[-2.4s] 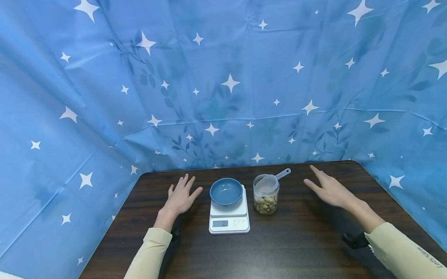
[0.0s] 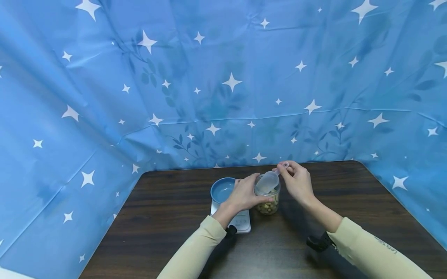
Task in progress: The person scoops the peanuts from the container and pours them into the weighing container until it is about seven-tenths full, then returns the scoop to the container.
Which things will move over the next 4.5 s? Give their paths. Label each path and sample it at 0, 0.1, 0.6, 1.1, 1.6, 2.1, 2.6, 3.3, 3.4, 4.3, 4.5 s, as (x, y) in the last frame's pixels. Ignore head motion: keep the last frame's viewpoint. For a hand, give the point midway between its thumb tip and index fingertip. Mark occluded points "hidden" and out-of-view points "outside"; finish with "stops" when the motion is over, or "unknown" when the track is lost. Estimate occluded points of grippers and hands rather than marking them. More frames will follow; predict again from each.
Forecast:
right hand: (281, 166) (282, 163) (281, 156) (269, 161) (265, 168) (268, 166) (271, 164) (275, 160) (274, 161) (279, 159) (282, 158)

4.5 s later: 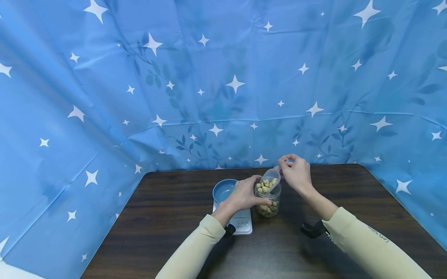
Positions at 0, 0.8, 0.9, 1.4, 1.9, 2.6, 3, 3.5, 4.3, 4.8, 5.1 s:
translucent plastic scoop: (270, 180) (275, 176) (275, 176) (275, 175) (274, 175) (273, 176) (274, 175) stops
left hand: (271, 189) (272, 189) (272, 189) (271, 189) (271, 189) (271, 189) (271, 188) (271, 189) (272, 189) (270, 188) (262, 184)
right hand: (284, 160) (293, 158) (293, 159) (294, 159) (294, 159) (291, 161) (294, 161) (298, 161) (295, 162) (298, 163) (299, 161)

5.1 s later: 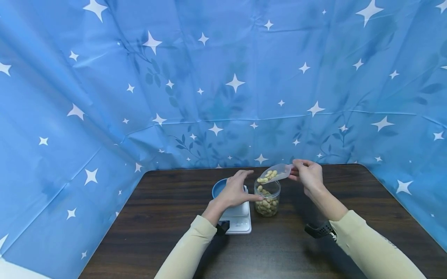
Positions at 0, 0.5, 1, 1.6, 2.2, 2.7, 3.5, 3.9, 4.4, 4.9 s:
translucent plastic scoop: (277, 172) (271, 169) (264, 169) (254, 170) (251, 171) (261, 169) (272, 175) (270, 178) (269, 182) (269, 183)
scoopful of peanuts: (268, 177) (263, 173) (256, 172) (246, 176) (229, 196) stops
left hand: (262, 184) (241, 186) (230, 191) (230, 193) (230, 194) (230, 194) (238, 187) (254, 186) (269, 188) (269, 189)
right hand: (299, 161) (292, 157) (285, 156) (272, 156) (265, 154) (278, 150) (283, 156) (276, 161) (271, 168) (272, 168)

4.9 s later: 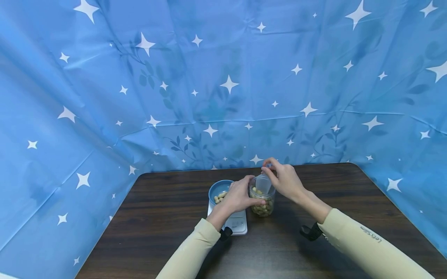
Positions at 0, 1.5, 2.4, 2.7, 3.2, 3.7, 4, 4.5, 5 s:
right hand: (266, 169) (267, 169) (271, 165) (268, 167) (275, 163) (266, 166) (269, 163) (276, 160) (274, 164)

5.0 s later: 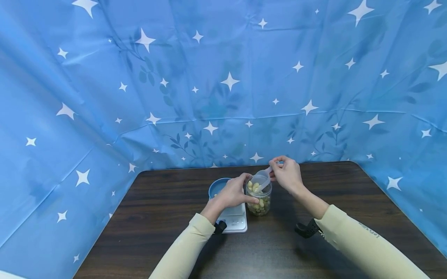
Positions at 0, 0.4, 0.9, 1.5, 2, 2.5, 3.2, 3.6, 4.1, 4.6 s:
translucent plastic scoop: (261, 179) (262, 177) (265, 174) (267, 172) (267, 171) (265, 170) (259, 170) (254, 170) (248, 170) (243, 170)
scoopful of peanuts: (254, 187) (255, 184) (256, 181) (258, 177) (258, 176) (256, 175) (250, 174) (244, 174) (239, 176) (227, 191)
left hand: (260, 189) (260, 189) (260, 188) (260, 188) (251, 186) (234, 189) (227, 191) stops
right hand: (274, 163) (278, 160) (283, 160) (288, 158) (289, 157) (285, 157) (279, 157) (273, 155) (264, 154) (257, 153)

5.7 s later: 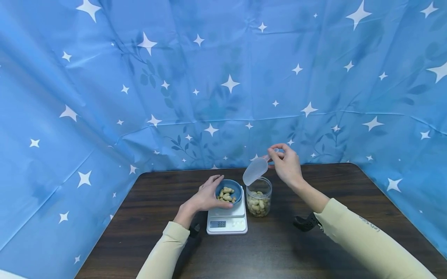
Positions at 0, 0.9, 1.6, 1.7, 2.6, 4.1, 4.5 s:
translucent plastic scoop: (256, 169) (262, 177) (260, 183) (259, 183) (256, 186) (261, 179) (263, 176)
left hand: (232, 190) (258, 189) stops
right hand: (273, 149) (270, 158) (260, 167) (259, 168) (257, 169) (274, 159) (278, 158)

